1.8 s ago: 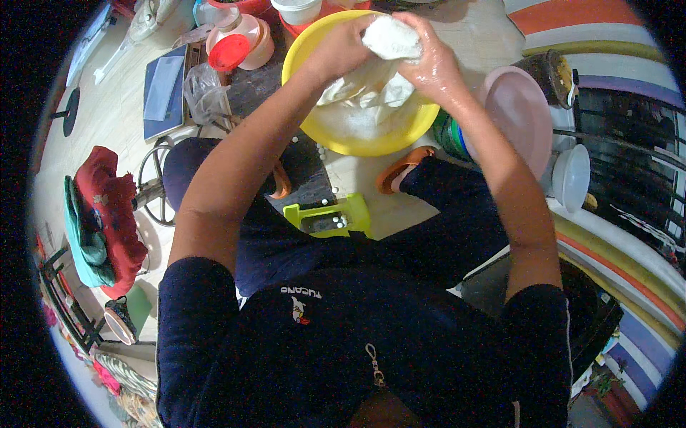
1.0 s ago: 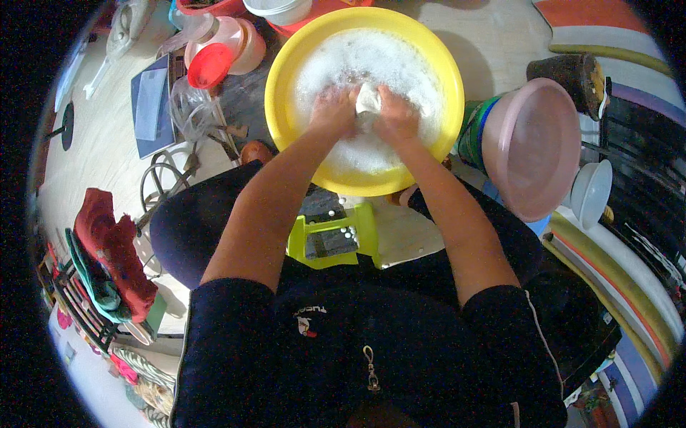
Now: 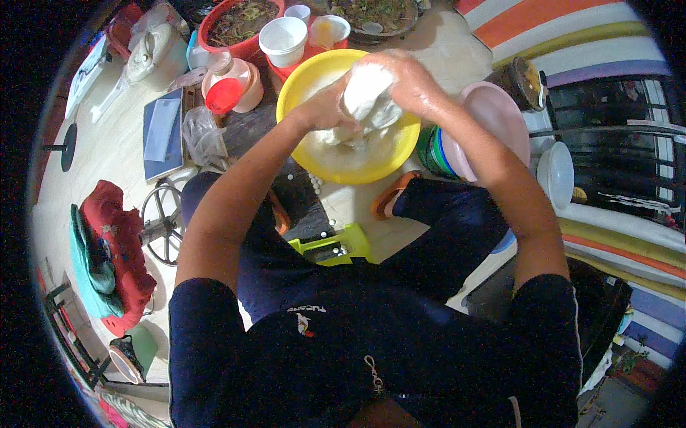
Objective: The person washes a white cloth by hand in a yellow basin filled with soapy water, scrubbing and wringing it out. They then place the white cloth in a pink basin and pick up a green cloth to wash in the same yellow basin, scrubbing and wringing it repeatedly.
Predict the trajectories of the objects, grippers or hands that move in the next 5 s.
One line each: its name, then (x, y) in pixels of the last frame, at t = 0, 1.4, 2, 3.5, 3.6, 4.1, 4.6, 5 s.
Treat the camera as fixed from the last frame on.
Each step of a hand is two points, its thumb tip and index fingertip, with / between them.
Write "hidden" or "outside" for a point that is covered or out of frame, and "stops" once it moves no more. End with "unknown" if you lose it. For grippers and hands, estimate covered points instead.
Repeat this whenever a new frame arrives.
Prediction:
white cloth: (362, 102) (373, 83) (341, 86) (351, 97) (348, 96) (350, 91) (348, 92) (359, 87)
left hand: (361, 129)/(358, 69) (388, 93)/(379, 64) (344, 80)/(403, 111) (362, 76)/(376, 67) (362, 76)/(377, 68) (355, 87)/(376, 86) (366, 79)/(381, 76) (374, 78)/(390, 77)
right hand: (387, 81)/(364, 63) (409, 48)/(377, 40) (400, 82)/(379, 75) (416, 97)/(415, 68) (415, 106)/(417, 83) (394, 117)/(381, 125) (399, 135)/(404, 82) (408, 125)/(414, 103)

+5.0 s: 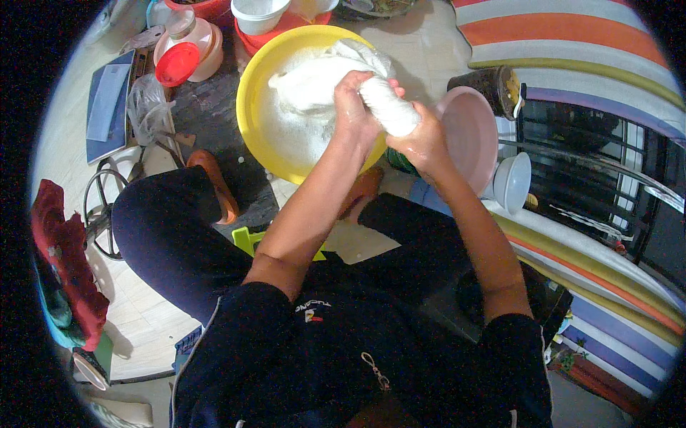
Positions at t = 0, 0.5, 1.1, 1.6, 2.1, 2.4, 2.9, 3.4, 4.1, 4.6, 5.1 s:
white cloth: (343, 79) (359, 79) (373, 122) (357, 138) (322, 169) (319, 179) (323, 176) (329, 190) (315, 189) (329, 172) (312, 177)
left hand: (366, 73)/(383, 74) (356, 66)/(376, 77) (348, 78)/(388, 97) (346, 118)/(366, 132) (330, 100)/(344, 100) (335, 102)/(350, 105) (342, 101)/(359, 103) (358, 129)/(366, 121) (372, 140)/(369, 111) (367, 125)/(384, 127) (373, 146)/(373, 135)
right hand: (391, 133)/(401, 108) (370, 149)/(364, 146) (380, 112)/(357, 106) (353, 97)/(347, 95) (331, 113)/(342, 97) (327, 132)/(329, 115) (389, 108)/(387, 106) (345, 102)/(338, 95) (355, 81)/(345, 89) (401, 78)/(360, 93) (328, 118)/(337, 112)

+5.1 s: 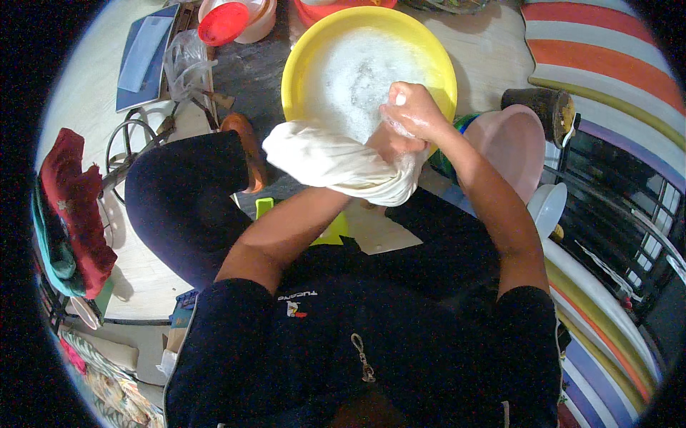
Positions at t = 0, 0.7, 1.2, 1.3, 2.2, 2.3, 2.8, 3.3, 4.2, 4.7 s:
white cloth: (352, 167) (348, 96) (391, 99) (399, 102) (419, 122) (427, 108) (419, 82) (340, 98) (424, 117) (412, 105)
left hand: (422, 149)/(424, 136) (376, 116)/(372, 104) (356, 78)/(345, 70) (360, 67)/(353, 58) (413, 121)/(438, 91) (432, 105)/(445, 72) (373, 89)/(379, 75) (319, 29)/(311, 19) (424, 171)/(430, 158) (394, 142)/(435, 129)
right hand: (381, 109)/(391, 104) (421, 87)/(413, 46) (449, 90)/(473, 73) (465, 90)/(481, 79) (486, 85)/(455, 61) (500, 86)/(467, 49) (538, 82)/(501, 48) (377, 172)/(383, 151) (421, 81)/(427, 77) (407, 61)/(414, 56)

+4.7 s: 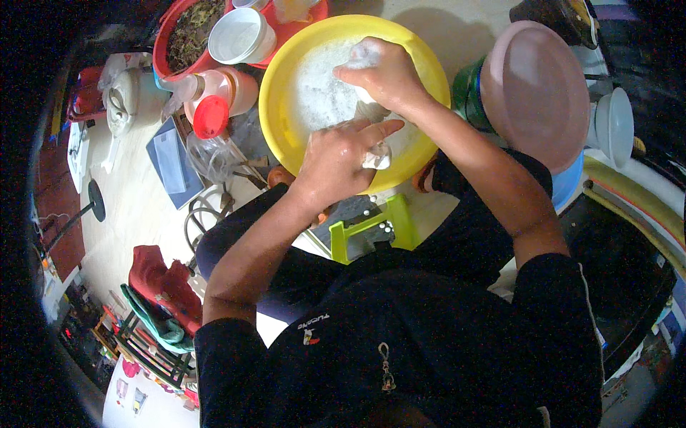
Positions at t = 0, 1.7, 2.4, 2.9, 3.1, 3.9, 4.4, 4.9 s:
white cloth: (370, 110) (353, 155) (339, 98) (379, 114) (374, 118) (373, 104) (371, 87) (336, 111)
left hand: (369, 158)/(400, 123) (327, 91)/(344, 74) (259, 80)/(262, 77) (408, 171)/(409, 155) (418, 179)/(426, 161) (317, 122)/(338, 108) (358, 135)/(357, 133) (270, 82)/(282, 77)
right hand: (338, 73)/(350, 57) (372, 272)/(316, 181) (405, 51)/(419, 30) (372, 70)/(379, 65) (357, 75)/(366, 66) (385, 16)/(402, 19) outside (340, 127)/(357, 105)

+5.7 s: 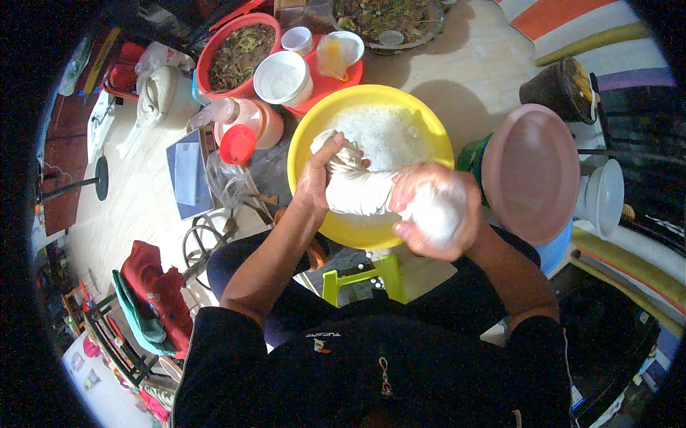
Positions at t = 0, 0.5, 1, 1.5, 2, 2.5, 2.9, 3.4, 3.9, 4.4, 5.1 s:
white cloth: (373, 192) (387, 208) (402, 197) (394, 196) (402, 204) (450, 273) outside outside (628, 270) (593, 228) (537, 199)
left hand: (340, 134)/(350, 138) (386, 212)/(381, 187) (410, 273)/(427, 258) (403, 251)/(418, 242) (310, 148)/(295, 128) (367, 218)/(357, 147) (359, 223)/(368, 159) (273, 176)/(282, 167) (262, 176)/(271, 171) (293, 185)/(301, 177) (205, 223)/(211, 217)
right hand: (404, 223)/(411, 200) (406, 164)/(401, 172) (396, 143)/(391, 148) (369, 146)/(372, 145) (412, 100)/(403, 99) (504, 73)/(482, 71) (527, 68)/(514, 49) unknown

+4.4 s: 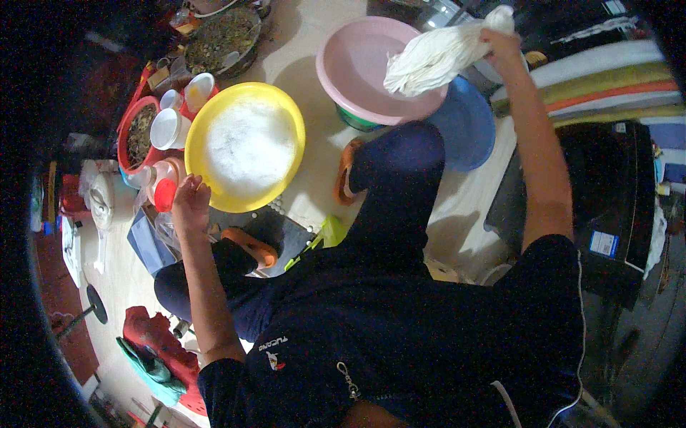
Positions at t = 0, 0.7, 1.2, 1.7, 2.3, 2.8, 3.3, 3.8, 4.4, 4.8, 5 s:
white cloth: (442, 57) (398, 85) (363, 108) stops
mint green cloth: (151, 371) (151, 371) (150, 369) (124, 374) (217, 196) (220, 147) (231, 126) (206, 158) (246, 164) (257, 171) (261, 174)
left hand: (185, 184)/(190, 177) (132, 220)/(134, 215) (155, 365)/(144, 383) (116, 398)/(113, 390) (140, 203)/(159, 170) (131, 245)/(141, 234) (161, 155)/(140, 149) (168, 138)/(149, 122) (254, 185)/(238, 153) (263, 176)/(248, 155) (268, 175)/(256, 162)
right hand: (478, 35)/(484, 31) (404, 57)/(403, 45) (303, 80)/(298, 69) (212, 142)/(210, 130) (189, 121)/(185, 136) outside outside (174, 19)/(158, 44) (258, 165)/(245, 138) (258, 166)/(256, 144) (258, 169)/(267, 156)

